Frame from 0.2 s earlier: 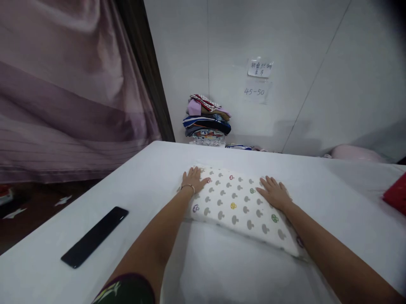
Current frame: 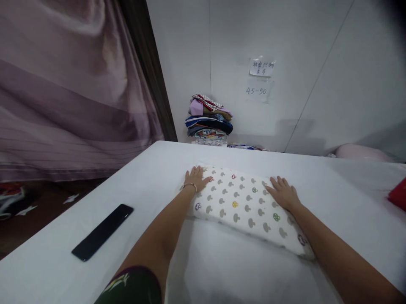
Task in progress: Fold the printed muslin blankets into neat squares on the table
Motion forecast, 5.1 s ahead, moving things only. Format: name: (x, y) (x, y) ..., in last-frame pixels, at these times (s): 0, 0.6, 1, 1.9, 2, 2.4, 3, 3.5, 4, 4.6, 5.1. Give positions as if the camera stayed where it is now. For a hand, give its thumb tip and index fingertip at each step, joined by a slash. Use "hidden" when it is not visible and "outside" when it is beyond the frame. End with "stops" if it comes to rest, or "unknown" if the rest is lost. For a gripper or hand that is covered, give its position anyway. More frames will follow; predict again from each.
white mushroom-print muslin blanket: (239, 203) (239, 203) (239, 203) (250, 201) (250, 200) (250, 203) (248, 200) (247, 201) (245, 200) (244, 199) (238, 198)
right hand: (267, 186)/(270, 178) (307, 205)/(305, 201) (312, 217)/(306, 209) (327, 245)/(320, 242) (331, 251)/(319, 244) (326, 247)/(315, 243) (324, 248)/(316, 248) (325, 255)/(318, 253) (325, 261)/(323, 261) (318, 256)/(328, 261) (304, 224)/(313, 234)

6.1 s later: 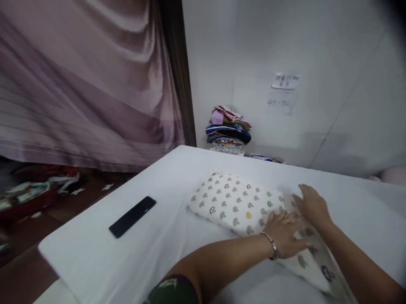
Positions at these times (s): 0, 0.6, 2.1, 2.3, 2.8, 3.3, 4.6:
white mushroom-print muslin blanket: (251, 213) (251, 213) (238, 239) (240, 243) (233, 246) (226, 239) (224, 240)
left hand: (311, 243)/(306, 226) (220, 189)/(217, 184) (178, 223)/(177, 219) (181, 204)/(182, 207) (195, 192)/(196, 195) (194, 193)/(194, 190) (195, 192)/(196, 189)
right hand: (294, 195)/(298, 187) (276, 209)/(278, 198) (259, 277)/(246, 247) (215, 217)/(212, 208) (204, 195)/(201, 192) (203, 196)/(200, 195) (201, 194)/(200, 196)

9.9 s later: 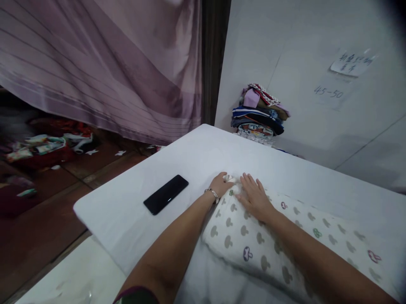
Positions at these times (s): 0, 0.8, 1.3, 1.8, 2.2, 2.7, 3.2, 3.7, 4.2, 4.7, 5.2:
white mushroom-print muslin blanket: (287, 240) (304, 251) (304, 262) (309, 267) outside (363, 281) (362, 271) (356, 270) (361, 269) (362, 273) (347, 264)
left hand: (233, 184)/(227, 174) (236, 179)/(229, 182) (232, 211)/(222, 212) (238, 207)/(236, 211) (347, 218)/(336, 214) outside (357, 282)/(342, 255) (358, 278)/(345, 252) (365, 291)/(352, 260) (401, 286)/(377, 253) (363, 262)/(354, 236)
right hand: (238, 196)/(239, 178) (263, 218)/(265, 202) (266, 217)/(266, 201) (275, 212)/(277, 198) (319, 210)/(301, 198) outside/(384, 261) outside/(386, 250) outside/(397, 283) outside outside/(403, 260) (386, 237)/(371, 213)

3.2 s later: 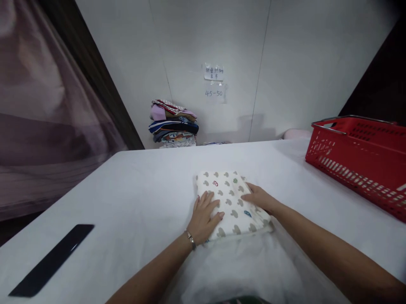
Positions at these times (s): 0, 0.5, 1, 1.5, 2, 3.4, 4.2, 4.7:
left hand: (221, 214)/(220, 203) (225, 211)/(223, 199) (228, 216)/(226, 201) (239, 200)/(235, 188) (236, 197)/(233, 184) (231, 178)/(227, 180) (230, 183)/(227, 183) (235, 172)/(233, 175)
right hand: (243, 195)/(240, 183) (254, 201)/(253, 197) (258, 210)/(256, 195) (254, 181)/(250, 183) (245, 175)/(239, 165) (239, 173)/(233, 167) (239, 174)/(238, 172) (242, 176)/(240, 174)

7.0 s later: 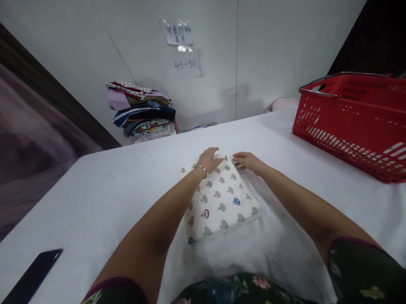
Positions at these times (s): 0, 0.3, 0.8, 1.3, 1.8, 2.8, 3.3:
white mushroom-print muslin blanket: (219, 198) (220, 196) (213, 196) (210, 202) (214, 198) stops
left hand: (222, 158)/(219, 149) (195, 181)/(193, 174) (192, 243)/(194, 232) (190, 246)/(192, 238) (209, 211)/(201, 191) (194, 176)/(186, 166) (189, 189)/(186, 193)
right hand: (234, 160)/(233, 157) (252, 186)/(255, 193) (257, 215)/(246, 209) (250, 225)/(237, 208) (206, 171)/(215, 157) (211, 174)/(217, 162) (237, 182)/(244, 173)

